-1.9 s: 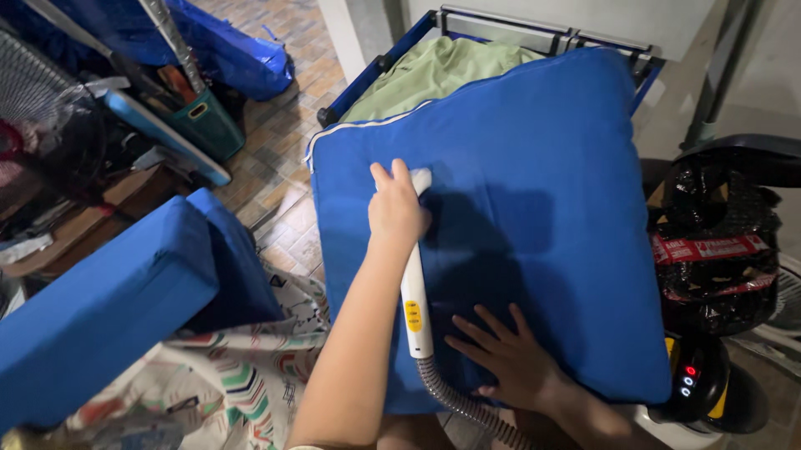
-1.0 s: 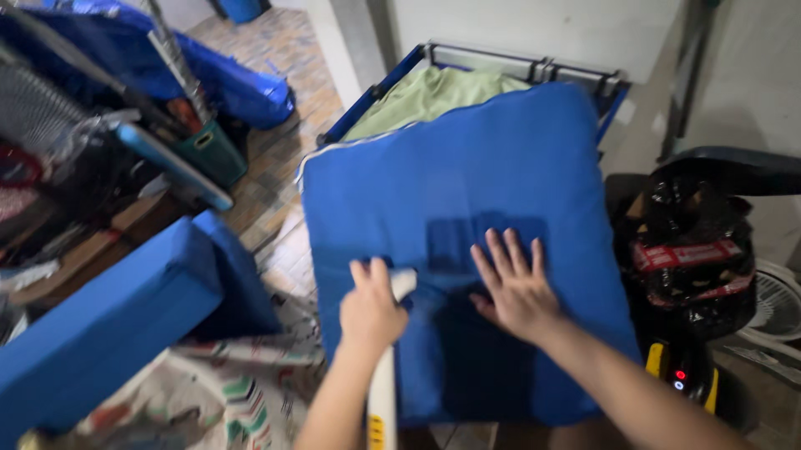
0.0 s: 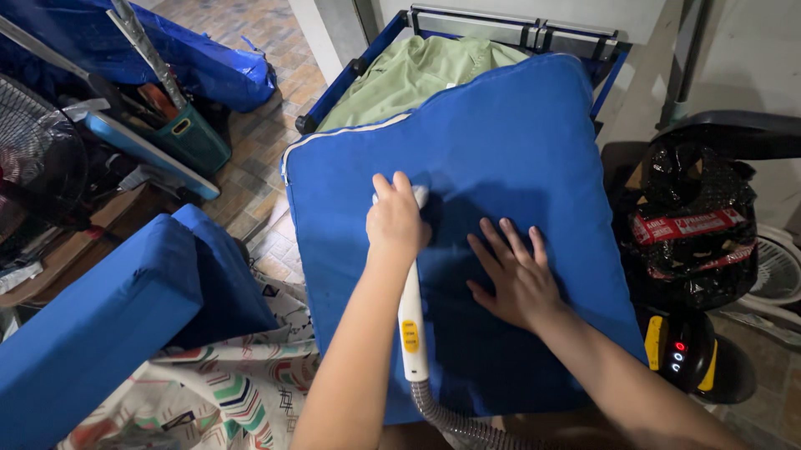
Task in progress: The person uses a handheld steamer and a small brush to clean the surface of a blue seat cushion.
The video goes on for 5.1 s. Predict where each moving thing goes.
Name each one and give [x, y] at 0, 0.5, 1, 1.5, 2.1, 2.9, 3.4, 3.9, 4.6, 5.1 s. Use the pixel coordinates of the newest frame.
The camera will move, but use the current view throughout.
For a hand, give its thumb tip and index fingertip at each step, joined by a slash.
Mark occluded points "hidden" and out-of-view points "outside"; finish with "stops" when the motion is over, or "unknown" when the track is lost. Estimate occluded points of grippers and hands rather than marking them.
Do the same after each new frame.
white steamer wand with hose: [409, 285] [412, 371] [412, 391] [413, 232] [436, 259] [424, 388] [419, 381] [513, 158] [561, 260] [622, 339]
left hand: [420, 227]/[400, 186] [424, 307]/[405, 267] [427, 322]/[409, 289] [423, 160]/[401, 110] [437, 187]/[428, 158] [435, 325]/[428, 287] [430, 329]/[409, 274] [447, 207]/[415, 175] [443, 214]/[415, 182] [466, 223]/[410, 186]
right hand: [472, 284]/[473, 238] [473, 280]/[471, 235] [472, 281]/[473, 235] [479, 277]/[477, 239] [480, 279]/[480, 239] [481, 279]/[479, 243] [430, 390]/[432, 329] [465, 135]/[469, 127] [540, 266]/[553, 260] [600, 348]/[607, 333]

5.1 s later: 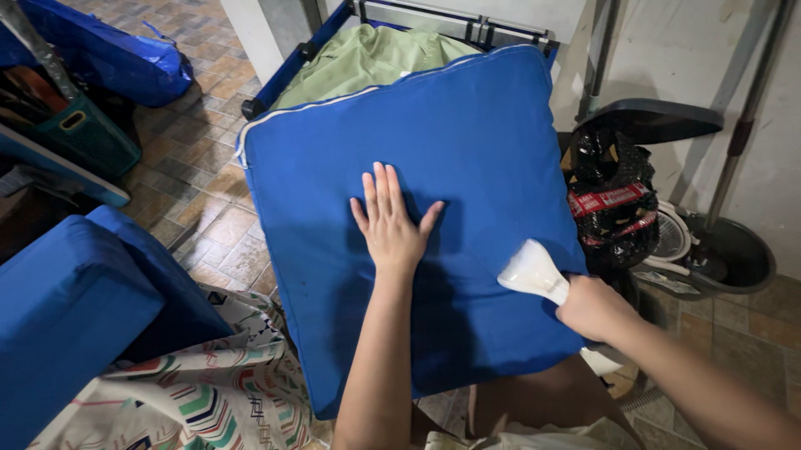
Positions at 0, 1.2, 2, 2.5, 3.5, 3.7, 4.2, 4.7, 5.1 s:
white steamer wand with hose: [578, 300] [414, 279] [606, 277] [621, 323] [510, 98] [521, 142] [593, 248] [626, 355] [621, 209]
left hand: [440, 203]/[385, 169] [496, 365]/[497, 345] [492, 361]/[498, 333] [488, 361]/[497, 334] [505, 258]/[471, 212] [505, 258]/[469, 213] [502, 258]/[470, 214] [498, 261]/[493, 228] [493, 255]/[495, 231]
right hand: [561, 310]/[565, 297] [374, 295]/[371, 282] [579, 274]/[577, 264] [600, 328]/[610, 318] [493, 94]/[498, 99] [502, 143]/[509, 149] [570, 249]/[577, 254] [602, 352]/[607, 363] [602, 203]/[608, 211]

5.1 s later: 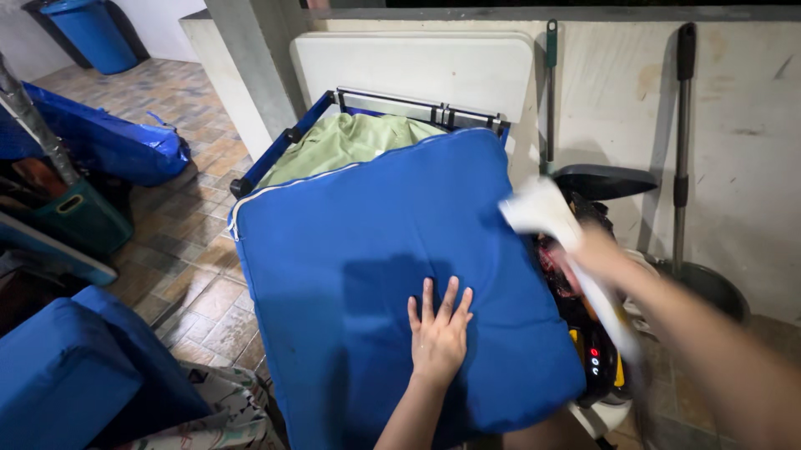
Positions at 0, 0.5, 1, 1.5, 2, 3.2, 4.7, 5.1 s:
white steamer wand with hose: [582, 262] [542, 246] [607, 387] [580, 353] [409, 370] [561, 380] [657, 360] [429, 449]
blue seat cushion with white zipper: [400, 294] [400, 294] [400, 294] [400, 294] [411, 297] [417, 304] [403, 311] [403, 301]
left hand: [468, 315]/[467, 291] [465, 316]/[463, 292] [463, 316]/[462, 292] [411, 292]/[407, 270] [296, 392]/[287, 400] [303, 397]/[302, 397] [301, 414]/[307, 413] [311, 427]/[315, 423]
right hand: [564, 258]/[571, 265] [521, 245]/[525, 247] [592, 385]/[595, 391] [559, 362]/[555, 355] [378, 392]/[377, 384] [521, 396]/[513, 376] [634, 367]/[629, 358] outside

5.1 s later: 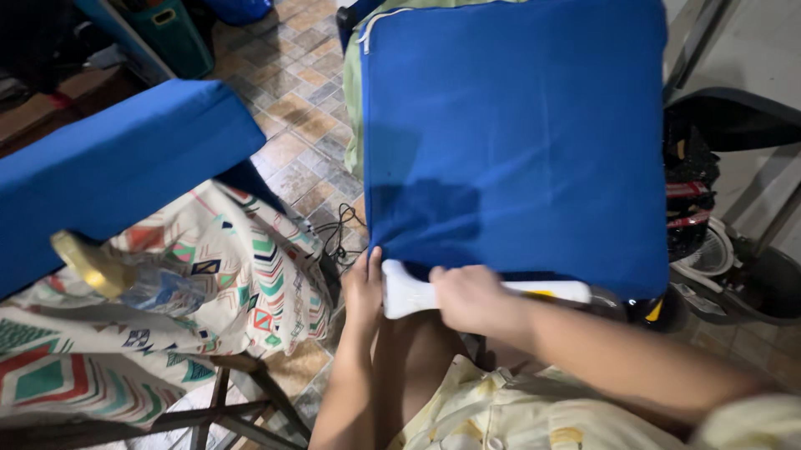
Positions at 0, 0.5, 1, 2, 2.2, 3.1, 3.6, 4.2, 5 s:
white steamer wand with hose: [482, 292] [600, 286] [701, 308] [461, 249] [486, 252] [674, 315] [674, 327] [569, 62] [640, 269]
blue seat cushion with white zipper: [516, 148] [508, 160] [504, 161] [514, 156] [516, 157] [501, 163] [497, 166] [498, 150] [498, 150]
left hand: [376, 252]/[376, 254] [376, 252]/[382, 259] [374, 250]/[386, 260] [374, 268]/[372, 268] [376, 268]/[374, 268] [375, 276]/[375, 274] [373, 277]/[373, 279] [538, 222]/[516, 177] [530, 229]/[511, 187]
right hand: [455, 297]/[448, 287] [569, 282]/[565, 274] [673, 301]/[670, 292] [438, 259]/[434, 252] [460, 259]/[458, 252] [659, 311]/[665, 299] [647, 327]/[657, 330] [555, 70]/[559, 78] [619, 274]/[630, 268]

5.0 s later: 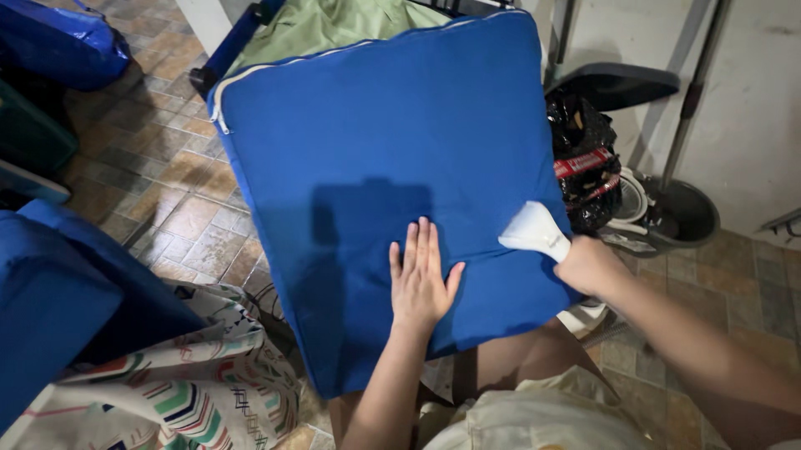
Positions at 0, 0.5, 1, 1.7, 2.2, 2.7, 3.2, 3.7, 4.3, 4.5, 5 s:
white steamer wand with hose: [576, 259] [632, 313] [517, 87] [582, 220] [597, 276] [618, 326] [598, 234] [487, 207] [490, 253] [493, 257] [511, 276]
clear spray bottle with gold top: outside outside outside outside outside outside outside outside outside [254, 424] [287, 270]
left hand: [460, 263]/[429, 226] [488, 265]/[434, 221] [528, 268]/[502, 214] [531, 266]/[511, 223] [528, 264]/[510, 224] [533, 262]/[515, 220] [413, 316]/[386, 281] outside outside [252, 377]/[231, 350] [277, 193]/[251, 208]
right hand: [558, 269]/[566, 258] [610, 310]/[615, 305] [496, 83]/[500, 87] [559, 223]/[563, 228] [571, 273]/[576, 278] [598, 329]/[601, 333] [579, 261]/[582, 246] [482, 225]/[499, 209] [476, 265]/[486, 244] [477, 268]/[485, 246] [497, 282]/[499, 263]

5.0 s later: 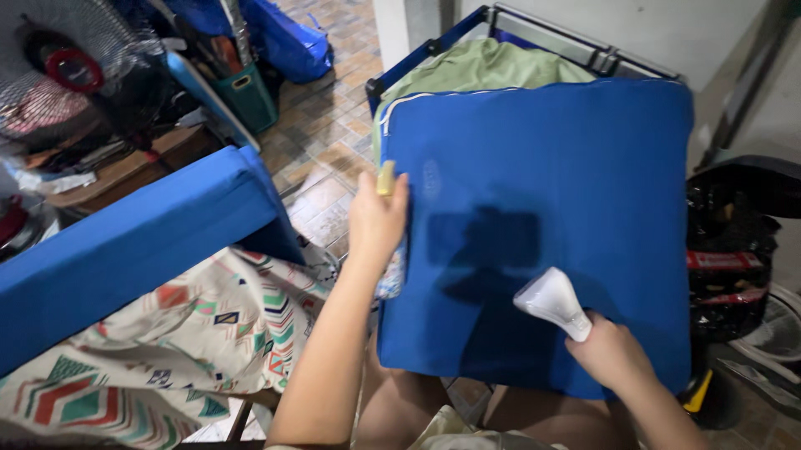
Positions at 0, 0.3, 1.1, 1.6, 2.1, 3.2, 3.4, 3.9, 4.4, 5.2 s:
white steamer wand with hose: [588, 337] [627, 353] [730, 394] [683, 388] [675, 400] [687, 402] [688, 404] outside [787, 437] [653, 389]
clear spray bottle with gold top: [389, 238] [388, 236] [522, 199] [527, 246] [595, 224] [382, 327] [392, 364] [551, 359] [529, 320] [379, 309]
left hand: [405, 178]/[382, 184] [403, 181]/[383, 192] [563, 137]/[535, 147] [580, 211]/[572, 186] [651, 185]/[618, 158] [401, 308]/[394, 302] [413, 347]/[419, 327] [613, 350]/[601, 354] [565, 304]/[559, 295] [396, 275]/[391, 277]
right hand: [571, 336]/[580, 320] [609, 356]/[622, 347] [707, 409]/[718, 415] [664, 406]/[665, 389] [668, 416]/[661, 393] [673, 422]/[676, 411] [677, 424]/[682, 416] [772, 439]/outside [754, 436]/[764, 431] [630, 406]/[642, 388]

